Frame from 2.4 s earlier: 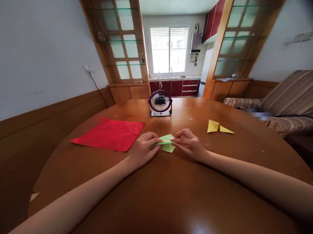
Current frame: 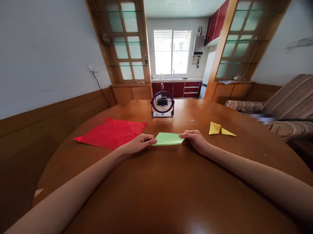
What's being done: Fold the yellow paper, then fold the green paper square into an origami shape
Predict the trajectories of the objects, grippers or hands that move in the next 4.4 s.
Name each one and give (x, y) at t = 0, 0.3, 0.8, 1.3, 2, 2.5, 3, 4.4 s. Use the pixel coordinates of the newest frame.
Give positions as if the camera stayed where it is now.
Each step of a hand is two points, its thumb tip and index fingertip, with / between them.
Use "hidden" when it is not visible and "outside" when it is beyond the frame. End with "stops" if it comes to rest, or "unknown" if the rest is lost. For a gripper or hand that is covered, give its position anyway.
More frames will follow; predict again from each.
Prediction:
green origami paper: (168, 138) (169, 138) (169, 135) (169, 132) (168, 129) (168, 130) (166, 130) (163, 129)
left hand: (159, 141)/(149, 147) (158, 140)/(151, 146) (160, 138)/(161, 131) (156, 134)/(160, 131) (151, 128)/(154, 124) (158, 143)/(163, 127) (157, 140)/(156, 141) (150, 131)/(152, 129)
right hand: (180, 135)/(186, 140) (181, 134)/(187, 140) (181, 132)/(184, 139) (183, 131)/(182, 128) (179, 141)/(174, 137) (178, 146)/(173, 145) (178, 143)/(177, 145) (177, 140)/(176, 139)

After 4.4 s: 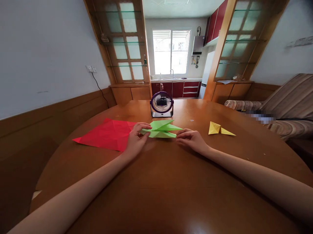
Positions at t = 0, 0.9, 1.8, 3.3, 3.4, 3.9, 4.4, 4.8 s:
green origami paper: (162, 129) (160, 129) (161, 131) (166, 137) (167, 137) (171, 131) stops
left hand: (150, 132)/(151, 130) (150, 130)/(137, 118) (156, 134)/(154, 134) (158, 135)/(150, 127) (158, 134)/(151, 129) (162, 138)/(163, 133) (161, 142)/(164, 139) (160, 141)/(163, 139)
right hand: (177, 140)/(176, 139) (179, 135)/(182, 134) (176, 142)/(175, 138) (176, 139)/(176, 139) (176, 138)/(177, 139) (180, 136)/(178, 134) stops

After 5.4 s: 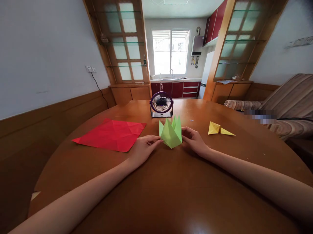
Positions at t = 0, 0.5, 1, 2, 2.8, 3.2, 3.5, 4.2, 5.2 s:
green origami paper: (171, 134) (170, 134) (170, 139) (171, 146) (167, 141) (164, 137) (164, 138) (161, 141) (161, 144)
left hand: (162, 141)/(163, 139) (162, 141)/(162, 133) (166, 142)/(167, 144) (175, 154)/(174, 152) (159, 144)/(164, 142) (156, 139)/(160, 137) (155, 140)/(160, 139) (162, 142)/(160, 140) (162, 137)/(160, 144)
right hand: (179, 137)/(178, 135) (178, 139)/(179, 131) (175, 142)/(174, 143) (176, 139)/(177, 136) (176, 142)/(174, 138) (179, 140)/(180, 137) (178, 140)/(176, 140) (178, 138)/(178, 132) (177, 137)/(175, 139)

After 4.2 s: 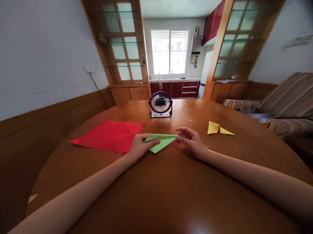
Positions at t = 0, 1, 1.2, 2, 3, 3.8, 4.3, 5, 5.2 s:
left hand: (161, 142)/(159, 140) (161, 137)/(159, 144) (159, 139)/(160, 135) (155, 133)/(155, 137) (154, 132)/(154, 128) (154, 138)/(157, 135) (156, 142)/(157, 138) (159, 146)/(160, 137) (159, 146)/(160, 137)
right hand: (177, 138)/(177, 132) (176, 137)/(174, 139) (178, 136)/(175, 136) (179, 133)/(175, 134) (177, 139)/(172, 134) (173, 141)/(170, 140) (174, 145)/(168, 141) (168, 160)/(161, 145) (169, 160)/(161, 145)

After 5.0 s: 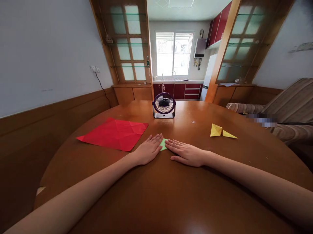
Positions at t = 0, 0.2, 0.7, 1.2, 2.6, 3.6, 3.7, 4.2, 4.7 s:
left hand: (162, 146)/(163, 138) (163, 146)/(163, 138) (161, 149)/(162, 137) (162, 150)/(163, 137) (165, 159)/(170, 148) unknown
right hand: (172, 160)/(164, 145) (172, 160)/(165, 145) (182, 152)/(173, 145) (184, 142)/(176, 138) (177, 153)/(169, 145) (177, 153)/(169, 146) (177, 153)/(169, 145) (177, 153)/(169, 145) (178, 153)/(171, 152)

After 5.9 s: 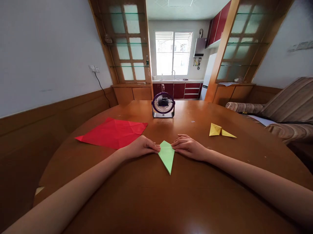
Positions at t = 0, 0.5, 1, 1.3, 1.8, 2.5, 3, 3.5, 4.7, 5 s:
green origami paper: (167, 155) (166, 154) (168, 157) (168, 157) (168, 157) (168, 156) (167, 156) (167, 155) (164, 149) (165, 149)
left hand: (159, 153)/(162, 152) (160, 152)/(161, 153) (165, 152)/(171, 144) (166, 155)/(170, 144) (171, 168)/(170, 144) (175, 171)/(170, 143) (170, 158)/(169, 143) (160, 157)/(160, 156) (158, 145)/(157, 139) (156, 144)/(157, 136)
right hand: (176, 152)/(171, 151) (178, 153)/(169, 154) (180, 154)/(170, 154) (180, 155)/(171, 155) (181, 156)/(172, 157) (181, 156)/(173, 157) (179, 155)/(171, 156) (180, 158)/(171, 157) (170, 142)/(173, 146) (170, 142)/(172, 143)

